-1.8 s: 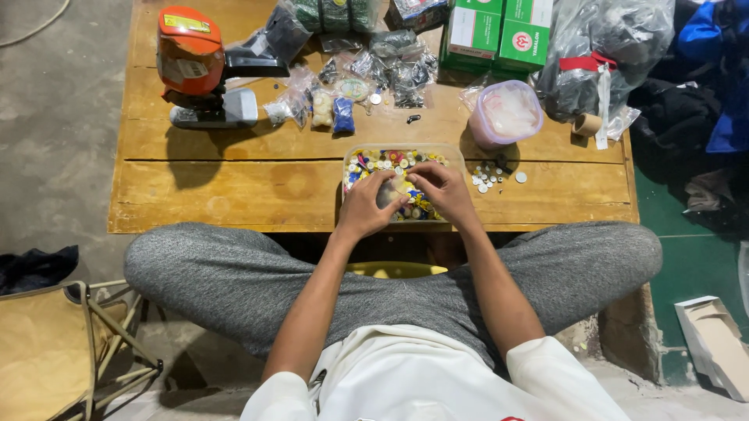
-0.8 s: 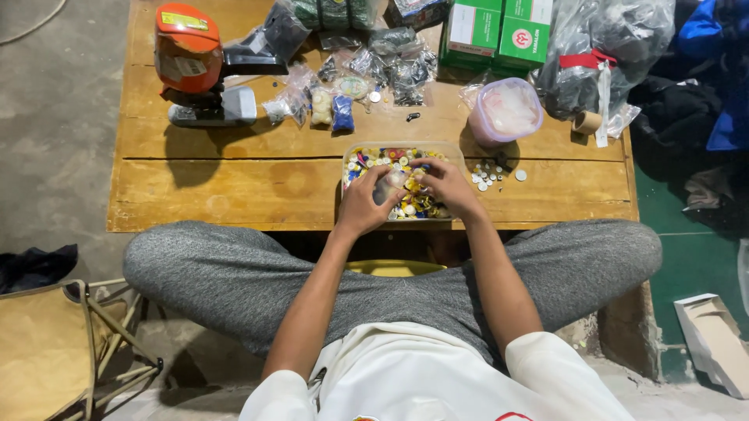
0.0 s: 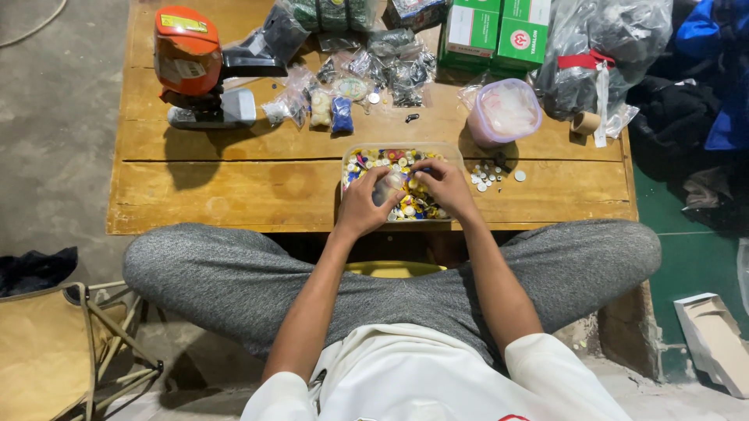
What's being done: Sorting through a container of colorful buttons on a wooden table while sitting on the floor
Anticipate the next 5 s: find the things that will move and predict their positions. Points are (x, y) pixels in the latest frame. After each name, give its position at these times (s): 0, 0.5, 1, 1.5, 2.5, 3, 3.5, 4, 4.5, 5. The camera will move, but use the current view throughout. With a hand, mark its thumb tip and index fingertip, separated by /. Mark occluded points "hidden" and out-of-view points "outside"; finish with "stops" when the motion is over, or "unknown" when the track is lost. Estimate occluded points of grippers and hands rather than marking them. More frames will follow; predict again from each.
right hand: (414, 175)/(410, 164) (411, 180)/(410, 172) (418, 175)/(412, 168) (417, 176)/(412, 167) (418, 172)/(417, 158) (410, 178)/(407, 170) (409, 181)/(408, 167) (411, 191)/(402, 181) (421, 167)/(412, 159) (421, 175)/(412, 156)

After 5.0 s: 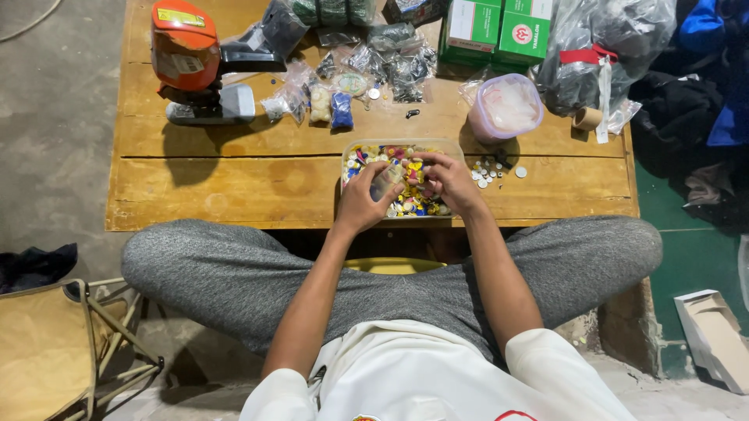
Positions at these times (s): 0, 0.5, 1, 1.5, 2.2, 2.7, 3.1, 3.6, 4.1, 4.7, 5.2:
right hand: (421, 170)/(412, 152) (418, 171)/(413, 162) (413, 175)/(412, 163) (424, 159)/(420, 154) (417, 178)/(411, 171) (411, 176)/(407, 167) (406, 190)/(403, 173) (413, 175)/(410, 164) (425, 164)/(418, 155) (420, 179)/(410, 158) (414, 173)/(412, 166)

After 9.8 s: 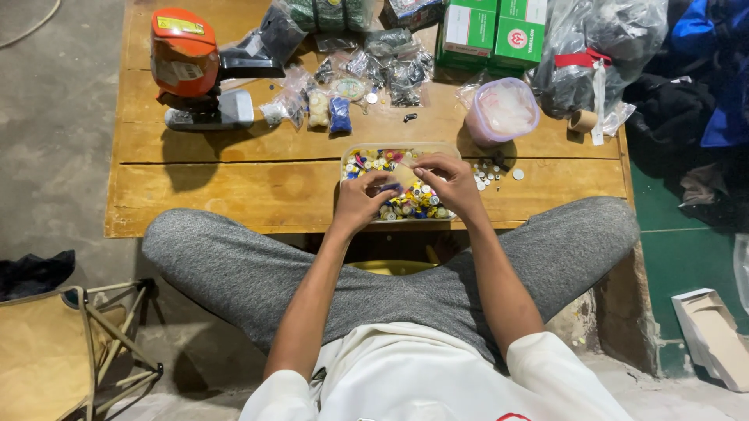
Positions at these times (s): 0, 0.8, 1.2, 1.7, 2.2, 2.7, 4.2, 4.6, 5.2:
small clear plastic bag with blue buttons: (398, 181) (380, 173) (366, 166) (369, 167) (379, 171) (383, 175) (373, 175) stops
left hand: (397, 195)/(394, 176) (401, 187)/(388, 154) (388, 166)/(365, 147) (388, 169)/(369, 153) (396, 172)/(380, 154) (400, 181)/(387, 159) (388, 173)/(379, 152) (393, 178)/(380, 162) (398, 180)/(382, 163)
right hand: (414, 171)/(413, 165) (409, 183)/(392, 169) (404, 203)/(394, 193) (390, 208)/(391, 201) (399, 194)/(396, 187) (412, 175)/(409, 172) (409, 175)/(400, 164) (421, 184)/(403, 156) (399, 184)/(397, 169)

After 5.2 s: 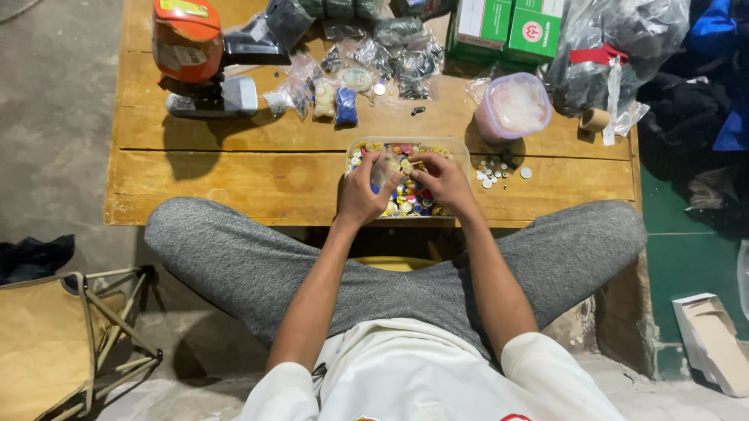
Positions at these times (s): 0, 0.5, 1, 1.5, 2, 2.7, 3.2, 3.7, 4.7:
right hand: (404, 181)/(403, 164) (414, 166)/(412, 160) (412, 174)/(411, 157) (411, 173)/(411, 166) (419, 164)/(417, 158) (423, 162)/(419, 156) (403, 187)/(398, 171) (423, 165)/(414, 154) (415, 177)/(409, 171)

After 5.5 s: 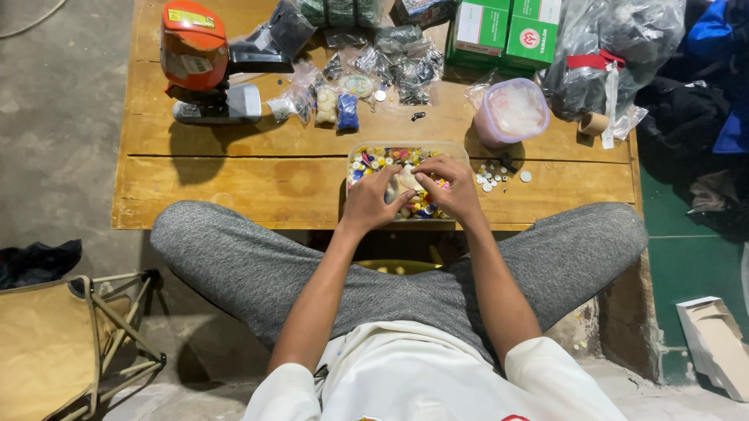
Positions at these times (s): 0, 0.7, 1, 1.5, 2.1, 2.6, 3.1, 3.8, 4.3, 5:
small clear plastic bag with blue buttons: (401, 184) (383, 176) (383, 177) (385, 177) (385, 177) (385, 177) (385, 177) (385, 179) (395, 180) (402, 181)
left hand: (411, 197)/(402, 170) (402, 176)/(386, 159) (400, 176)/(385, 160) (403, 178)/(388, 161) (404, 178)/(390, 162) (403, 178)/(390, 162) (403, 178)/(389, 163) (403, 179)/(389, 163) (409, 189)/(397, 167) (410, 198)/(403, 169)
right hand: (416, 175)/(414, 171) (397, 204)/(396, 191) (412, 177)/(407, 166) (414, 179)/(413, 156) (410, 173)/(411, 156) (411, 166)/(408, 166) (418, 163)/(418, 159) (408, 175)/(409, 162) (415, 164)/(420, 161) (410, 164)/(412, 167)

